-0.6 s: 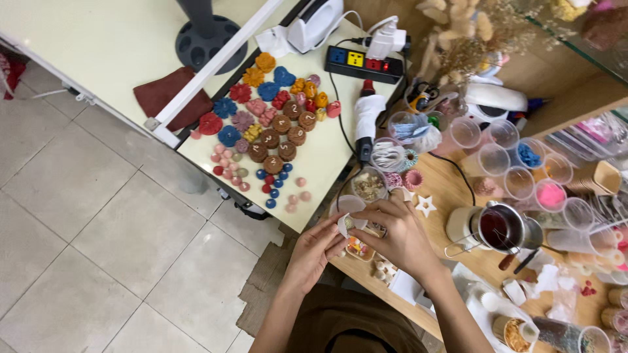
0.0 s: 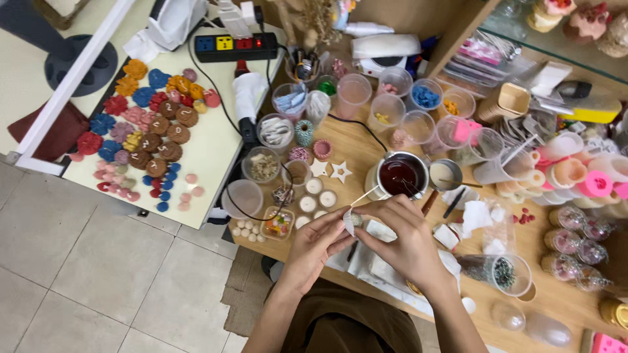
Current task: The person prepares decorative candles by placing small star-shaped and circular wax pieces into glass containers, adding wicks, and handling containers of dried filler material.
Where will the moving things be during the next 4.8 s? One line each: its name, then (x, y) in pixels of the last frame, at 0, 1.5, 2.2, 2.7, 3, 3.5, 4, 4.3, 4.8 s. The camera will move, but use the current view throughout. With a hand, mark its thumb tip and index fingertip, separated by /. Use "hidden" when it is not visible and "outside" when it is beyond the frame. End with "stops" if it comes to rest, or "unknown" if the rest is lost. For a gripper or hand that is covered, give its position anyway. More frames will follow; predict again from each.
small green cactus-shaped wax piece: (353, 223) (447, 264) (439, 327) (461, 311) (455, 307) (456, 297) (454, 292) (455, 292) (449, 286)
small green cactus-shaped wax piece: (431, 271) (431, 271) (431, 271) (437, 289) (436, 281) (435, 280) (433, 278) (435, 279) (429, 275)
left hand: (337, 224)/(347, 210) (431, 258)/(443, 255) (424, 314)/(430, 305) (442, 295)/(460, 288) (444, 289)/(455, 280) (444, 290)/(457, 275) (435, 285)/(453, 272) (435, 286)/(456, 266) (399, 269)/(412, 242)
right hand: (357, 233)/(358, 210) (458, 273)/(473, 255) (436, 329)/(456, 313) (455, 312)/(472, 303) (450, 313)/(465, 299) (444, 303)/(471, 289) (451, 299)/(468, 287) (453, 299)/(470, 286) (452, 301)/(476, 284)

